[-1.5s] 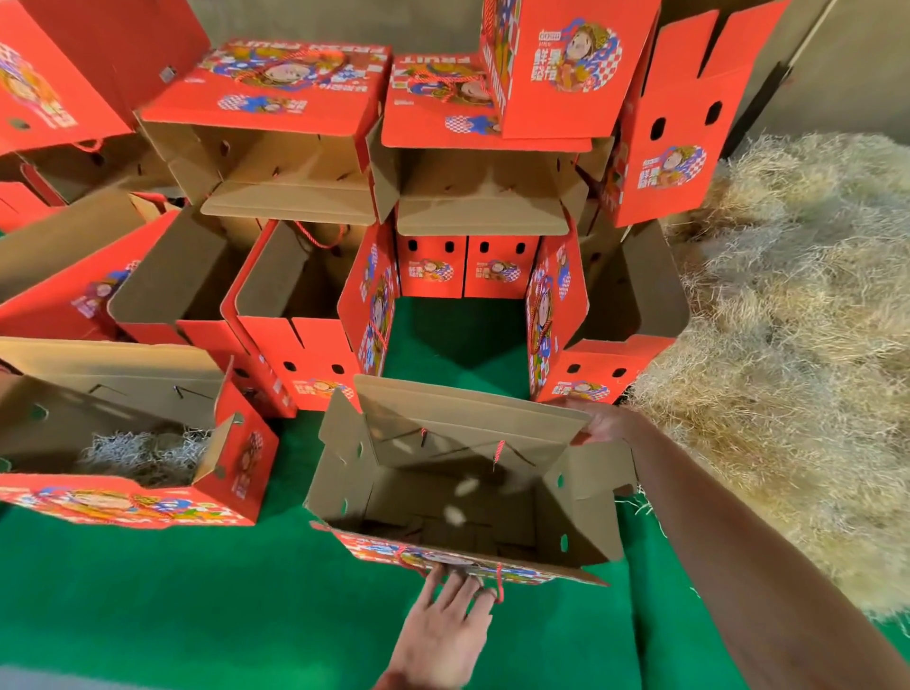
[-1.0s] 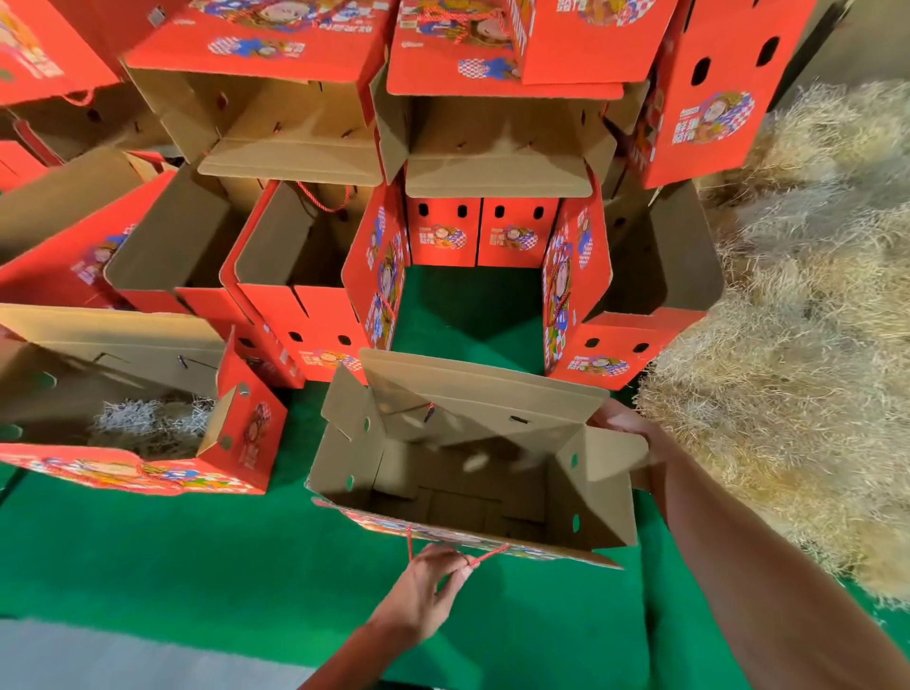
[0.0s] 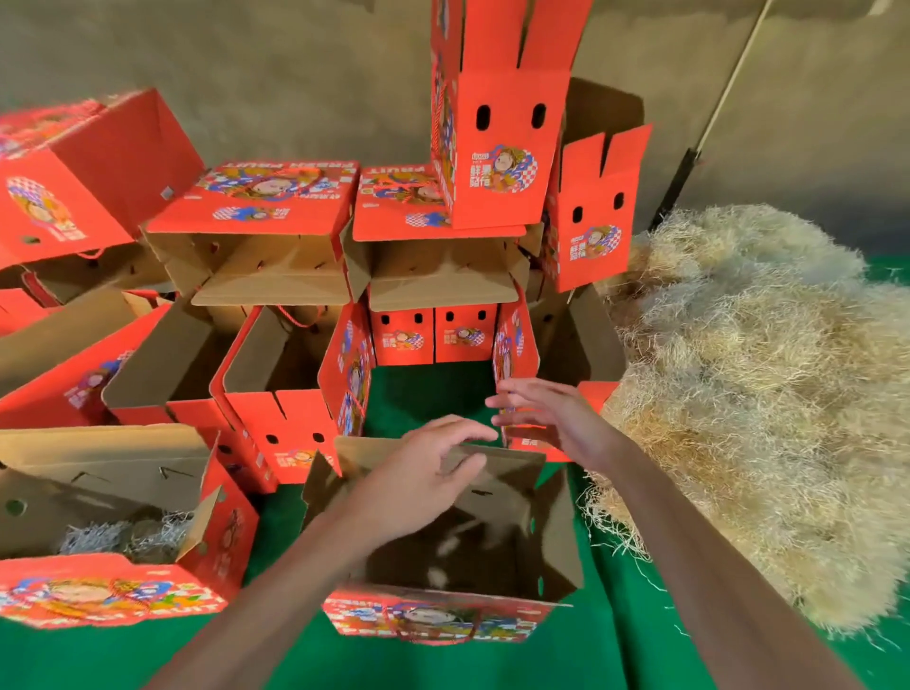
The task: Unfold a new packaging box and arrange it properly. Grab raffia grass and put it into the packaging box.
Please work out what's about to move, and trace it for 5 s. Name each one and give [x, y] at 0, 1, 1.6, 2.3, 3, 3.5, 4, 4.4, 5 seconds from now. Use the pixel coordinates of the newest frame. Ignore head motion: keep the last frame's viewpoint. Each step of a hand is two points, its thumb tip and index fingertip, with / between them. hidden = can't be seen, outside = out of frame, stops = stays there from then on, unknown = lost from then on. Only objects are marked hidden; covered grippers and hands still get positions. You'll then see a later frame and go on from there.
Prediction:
clump of pale raffia grass: hidden [732, 414] [725, 306] [514, 290] [441, 476] [444, 498] [424, 520] [434, 509] [451, 515]
left hand: [482, 457]/[500, 437] [567, 431]/[582, 427] [586, 365]/[594, 354] [423, 294]/[486, 309] [423, 479]/[412, 446] [407, 551]/[409, 468] [376, 536]/[393, 531] [421, 518]/[416, 467] [423, 498]/[422, 465]
right hand: [514, 384]/[499, 386] [728, 450]/[765, 417] [751, 290]/[763, 270] [568, 200]/[589, 192] [464, 508]/[464, 452] [475, 553]/[473, 523] [499, 496]/[500, 468] [448, 539]/[435, 490] [494, 490]/[498, 486]

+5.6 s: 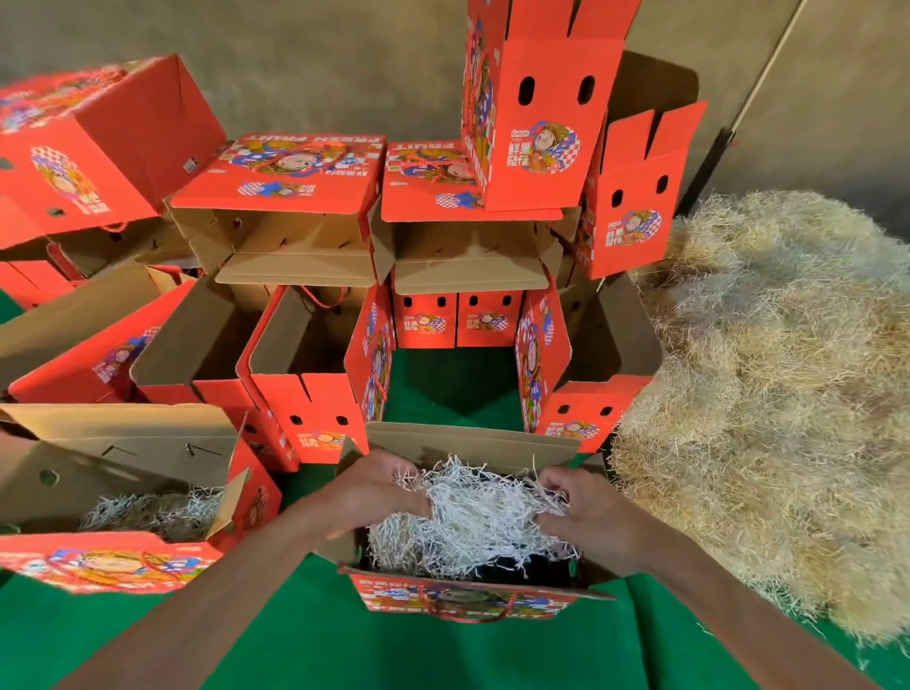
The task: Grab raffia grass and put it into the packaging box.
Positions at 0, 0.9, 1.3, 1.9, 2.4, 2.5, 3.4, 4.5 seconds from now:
clump of pale raffia grass: [469, 519] [467, 514] [468, 511] [481, 517] [475, 528] [480, 529] [466, 538] [449, 539]
left hand: [435, 507]/[418, 467] [446, 492]/[421, 459] [445, 481]/[440, 474] [414, 491]/[420, 476] [439, 509]/[434, 461] [471, 526]/[457, 480] [462, 527]/[459, 504] [423, 544]/[411, 528]
right hand: [536, 522]/[534, 494] [516, 527]/[511, 486] [511, 523]/[528, 510] [530, 505]/[545, 457] [490, 509]/[505, 466] [488, 511]/[497, 466] [503, 522]/[507, 500] [483, 540]/[470, 542]

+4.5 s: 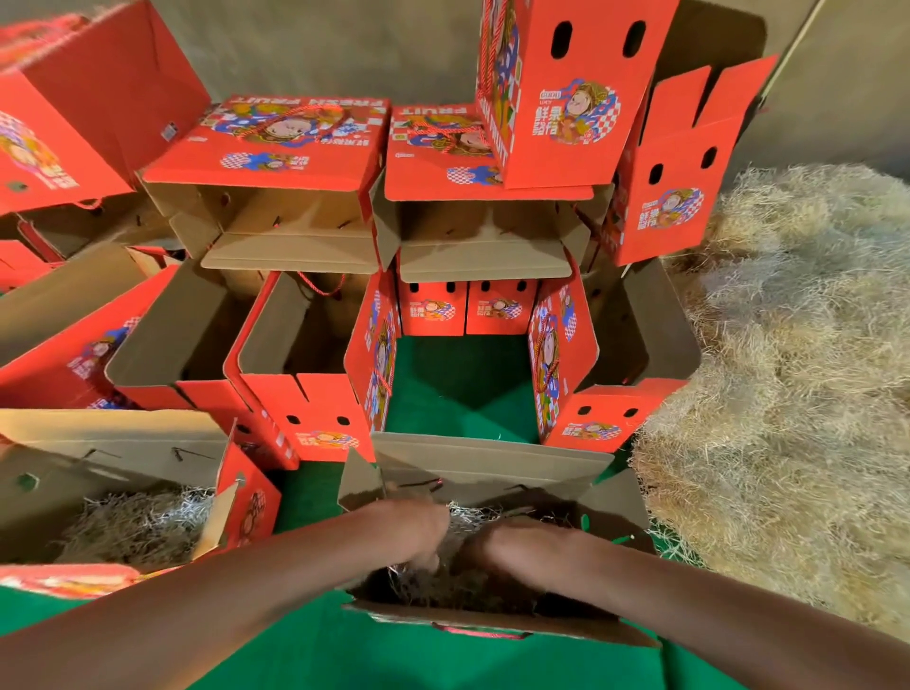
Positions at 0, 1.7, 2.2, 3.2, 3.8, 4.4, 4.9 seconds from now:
clump of pale raffia grass: [458, 555] [474, 568] [470, 557] [473, 558] [475, 566] [474, 556] [485, 580]
left hand: [430, 559]/[416, 540] [398, 568]/[406, 566] [408, 580]/[409, 568] [406, 580]/[409, 553] [394, 576]/[421, 543] [421, 581]/[424, 568] [435, 566]/[460, 566]
right hand: [495, 559]/[482, 559] [531, 581]/[534, 565] [472, 577]/[464, 559] [465, 577]/[452, 562] [522, 554]/[526, 548] [492, 571]/[491, 561] [513, 559]/[513, 551]

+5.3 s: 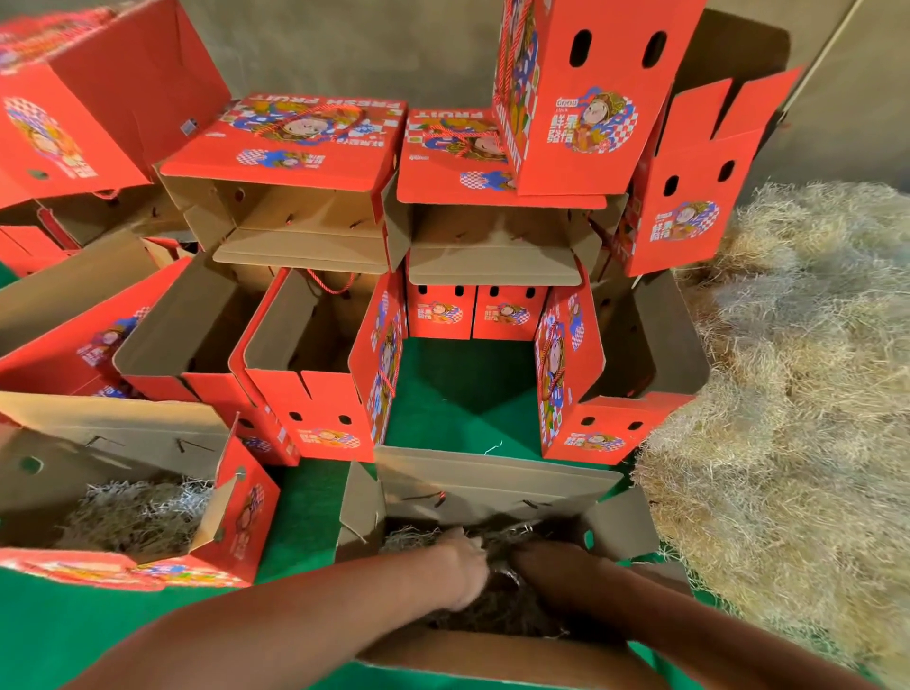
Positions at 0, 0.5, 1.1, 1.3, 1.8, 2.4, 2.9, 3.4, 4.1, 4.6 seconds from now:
clump of pale raffia grass: [491, 586] [480, 580] [479, 580] [484, 578] [465, 578] [480, 581] [480, 576] [470, 576] [478, 582] [483, 575]
left hand: [455, 583]/[468, 559] [422, 563]/[429, 548] [413, 572]/[423, 559] [428, 569]/[434, 555] [408, 583]/[409, 563] [419, 563]/[426, 553] [422, 575]/[425, 575] [395, 593]/[397, 585] [424, 573]/[443, 553] [432, 565]/[447, 547]
right hand: [523, 578]/[504, 559] [550, 580]/[552, 577] [539, 598]/[534, 584] [539, 598]/[544, 585] [490, 588]/[475, 568] [532, 584]/[527, 559] [514, 586]/[507, 569] [491, 589]/[484, 570] [523, 586]/[514, 558] [540, 589]/[539, 578]

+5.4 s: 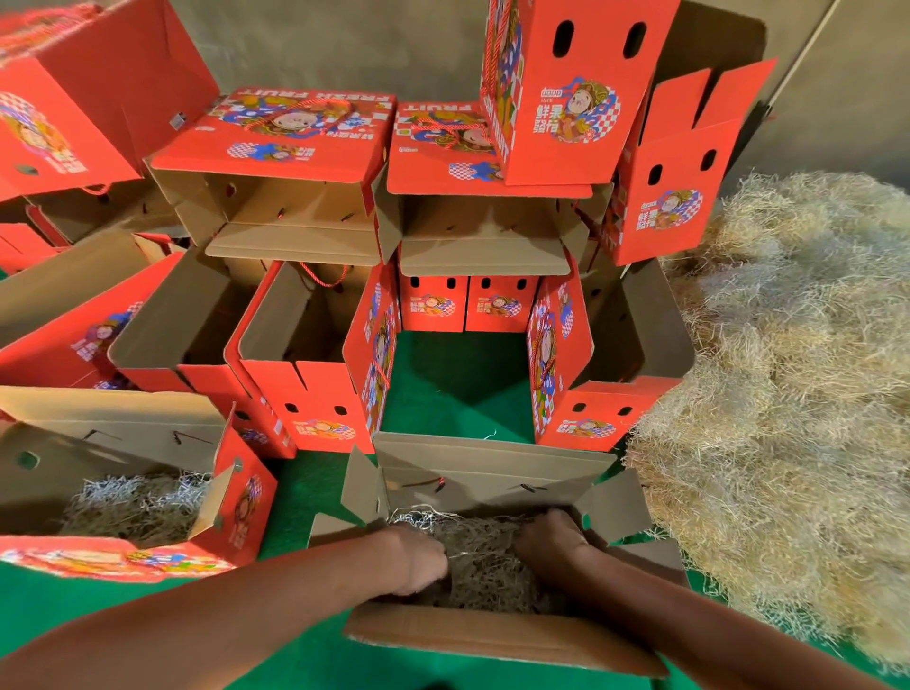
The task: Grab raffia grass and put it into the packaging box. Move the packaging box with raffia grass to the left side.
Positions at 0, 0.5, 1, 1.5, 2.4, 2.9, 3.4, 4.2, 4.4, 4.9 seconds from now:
red cardboard fruit box: [492, 546] [492, 546] [492, 546] [492, 546] [492, 546] [453, 531] [418, 518] [289, 498] [252, 495] [247, 489]
clump of pale raffia grass: [478, 565] [478, 563] [470, 558] [464, 565] [474, 563] [474, 563] [415, 540] [286, 525] [252, 521] [271, 523]
red fruit box lined with raffia: [125, 484] [125, 484] [125, 484] [125, 484] [125, 484] [125, 484] [125, 484] outside outside outside
left hand: [404, 566]/[418, 560] [403, 571]/[402, 575] [413, 563]/[425, 557] [396, 569]/[419, 545] [465, 456]/[483, 439] unknown
right hand: [534, 545]/[536, 543] [539, 584]/[534, 570] [515, 572]/[508, 562] [501, 580]/[505, 572] [601, 468]/[587, 450] unknown

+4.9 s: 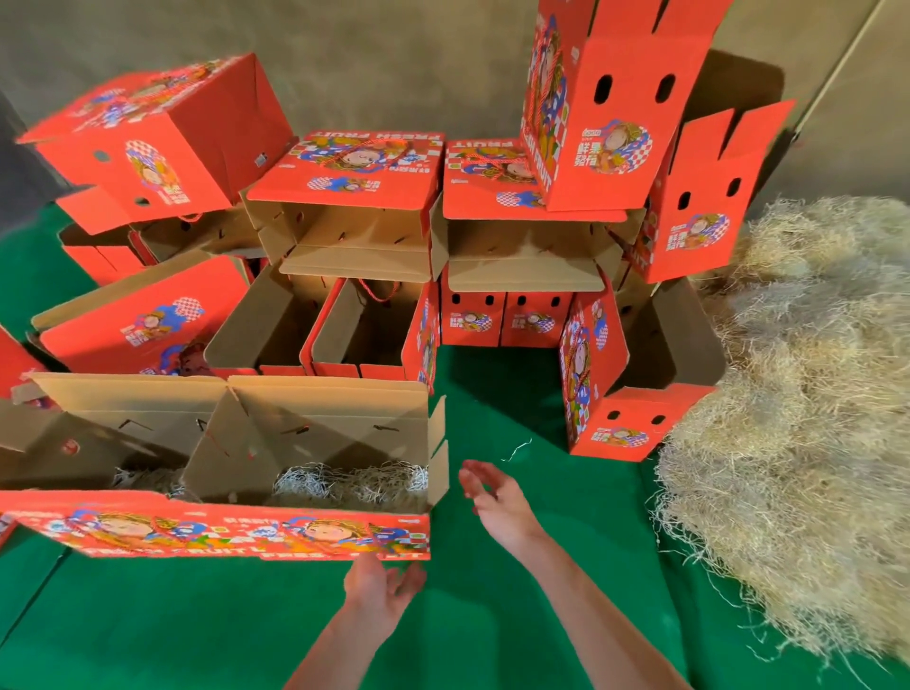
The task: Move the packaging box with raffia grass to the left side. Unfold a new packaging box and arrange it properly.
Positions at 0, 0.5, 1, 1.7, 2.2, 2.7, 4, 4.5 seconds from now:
red cardboard fruit box: [637, 367] [637, 367] [643, 370] [603, 467] [584, 517] stops
clump of pale raffia grass: hidden hidden hidden hidden hidden [693, 409] [700, 349] [659, 329]
left hand: [381, 566]/[383, 552] [549, 465]/[554, 467] [570, 417]/[576, 424] [567, 417]/[572, 410] [539, 432]/[576, 426] [611, 430]/[612, 424] [614, 354]/[614, 353] [574, 299]/[611, 315]
right hand: [458, 469]/[457, 465] [641, 392]/[651, 360] [642, 397]/[636, 399] [581, 445]/[593, 459] [658, 436]/[651, 422] [701, 424]/[688, 426] [728, 325]/[749, 320] [778, 287]/[735, 277]

